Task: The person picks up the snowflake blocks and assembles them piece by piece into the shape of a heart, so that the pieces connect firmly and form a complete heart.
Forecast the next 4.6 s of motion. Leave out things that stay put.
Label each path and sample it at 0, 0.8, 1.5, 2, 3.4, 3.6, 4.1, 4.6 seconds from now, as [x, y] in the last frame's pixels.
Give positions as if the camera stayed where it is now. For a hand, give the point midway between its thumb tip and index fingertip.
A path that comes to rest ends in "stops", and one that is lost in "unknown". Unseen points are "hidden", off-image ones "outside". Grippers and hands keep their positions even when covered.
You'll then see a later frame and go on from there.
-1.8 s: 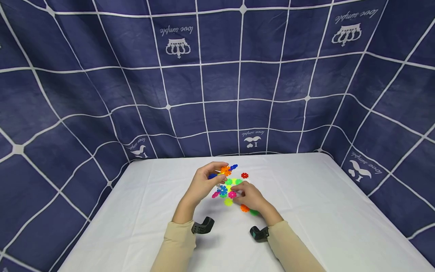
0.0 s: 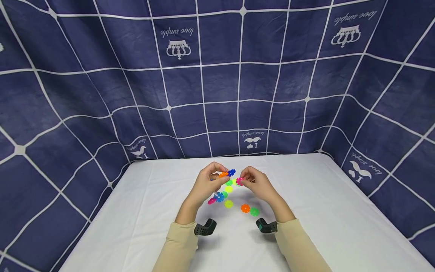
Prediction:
pink snowflake block: [240, 181] [241, 171] [241, 172] [242, 173] [237, 173] [241, 172] [238, 171] [237, 169]
right hand: [239, 181] [242, 170] [241, 172] [242, 172] [238, 173] [240, 171] stops

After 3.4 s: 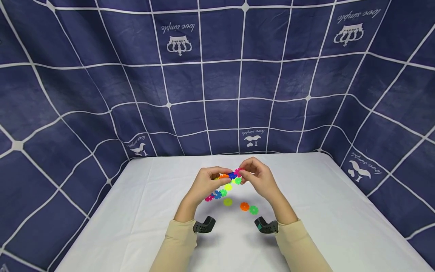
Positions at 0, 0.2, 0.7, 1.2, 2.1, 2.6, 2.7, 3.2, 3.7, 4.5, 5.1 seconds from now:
pink snowflake block: [239, 172] [242, 171] [239, 170] [238, 169] [238, 167] [236, 168] [235, 168] [237, 169] [233, 165] [223, 160] [224, 161]
left hand: [230, 178] [229, 177] [229, 176] [228, 175] [227, 174] [228, 174] [228, 174] [228, 174] [226, 171] [224, 171] [223, 165]
right hand: [238, 172] [241, 169] [239, 168] [239, 168] [239, 167] [235, 168] [234, 168] [235, 169] [237, 167] [226, 205] [227, 205]

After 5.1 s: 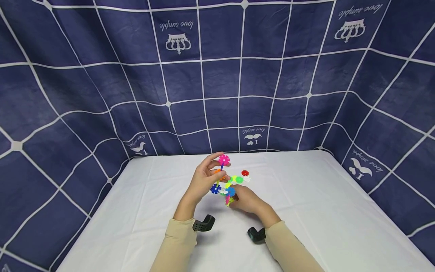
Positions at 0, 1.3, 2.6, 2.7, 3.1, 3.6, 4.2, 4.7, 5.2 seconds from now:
pink snowflake block: [224, 160] [230, 165] [234, 176] [234, 177] [233, 177] [233, 178] [233, 179] [232, 176] [228, 170]
yellow snowflake block: [230, 201] [244, 165] [244, 172] [244, 173] [242, 173] [242, 174] [242, 175] [240, 172] [234, 164]
left hand: [223, 164] [227, 168] [234, 181] [234, 181] [232, 181] [233, 184] [233, 184] [232, 180] [227, 173]
right hand: [227, 204] [240, 165] [239, 175] [239, 175] [238, 176] [238, 176] [236, 177] [237, 173] [229, 184]

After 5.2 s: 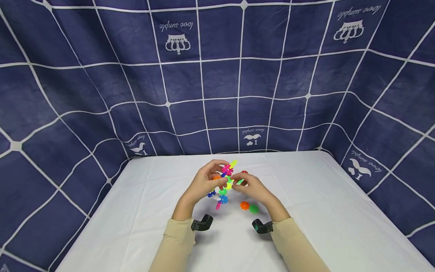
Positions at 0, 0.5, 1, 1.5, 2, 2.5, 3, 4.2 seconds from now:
multicolored snowflake block chain: [217, 178] [218, 179] [219, 179] [218, 182] [218, 188] [220, 180] stops
yellow snowflake block: [233, 164] [235, 165] [236, 166] [234, 168] [230, 174] stops
green snowflake block: [223, 192] [223, 192] [230, 197] [231, 199] [238, 185] [245, 169] [240, 170] [236, 172]
right hand: [229, 185] [220, 198] [222, 203] [226, 204] [234, 188] [243, 168] [240, 170] [236, 172]

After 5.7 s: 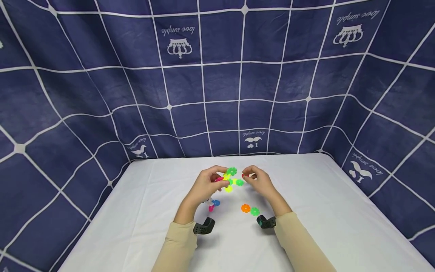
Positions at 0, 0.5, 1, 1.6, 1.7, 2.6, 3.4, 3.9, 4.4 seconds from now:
multicolored snowflake block chain: [217, 181] [216, 186] [216, 189] [216, 191] [216, 192] [217, 193] stops
green snowflake block: [240, 182] [240, 182] [240, 184] [241, 184] [242, 183] [246, 166] [243, 170] stops
right hand: [241, 177] [238, 183] [238, 186] [241, 185] [241, 184] [243, 167] [239, 170] stops

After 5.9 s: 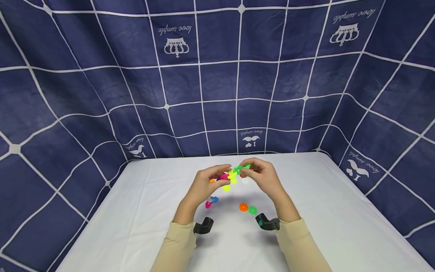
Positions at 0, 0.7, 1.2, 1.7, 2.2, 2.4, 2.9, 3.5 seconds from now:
multicolored snowflake block chain: [217, 179] [228, 162] [228, 165] [231, 176] [238, 176] [241, 175] [240, 179] [242, 180]
pink snowflake block: [224, 177] [239, 159] [240, 167] [243, 179] [245, 190] [245, 191] [244, 196] [247, 194]
yellow snowflake block: [232, 174] [247, 158] [246, 167] [247, 180] [248, 194] [246, 196] [245, 202] [247, 201]
green snowflake block: [239, 170] [254, 156] [253, 168] [252, 182] [251, 197] [248, 200] [245, 206] [247, 205]
green snowflake block: [246, 167] [263, 156] [258, 168] hidden hidden hidden [246, 213] [247, 211]
left hand: [228, 176] [215, 172] [211, 169] [219, 176] [222, 174] [222, 174] [224, 175] [219, 174]
right hand: [238, 170] [256, 156] [251, 170] [233, 177] [230, 177] [233, 175] [228, 177] [231, 174]

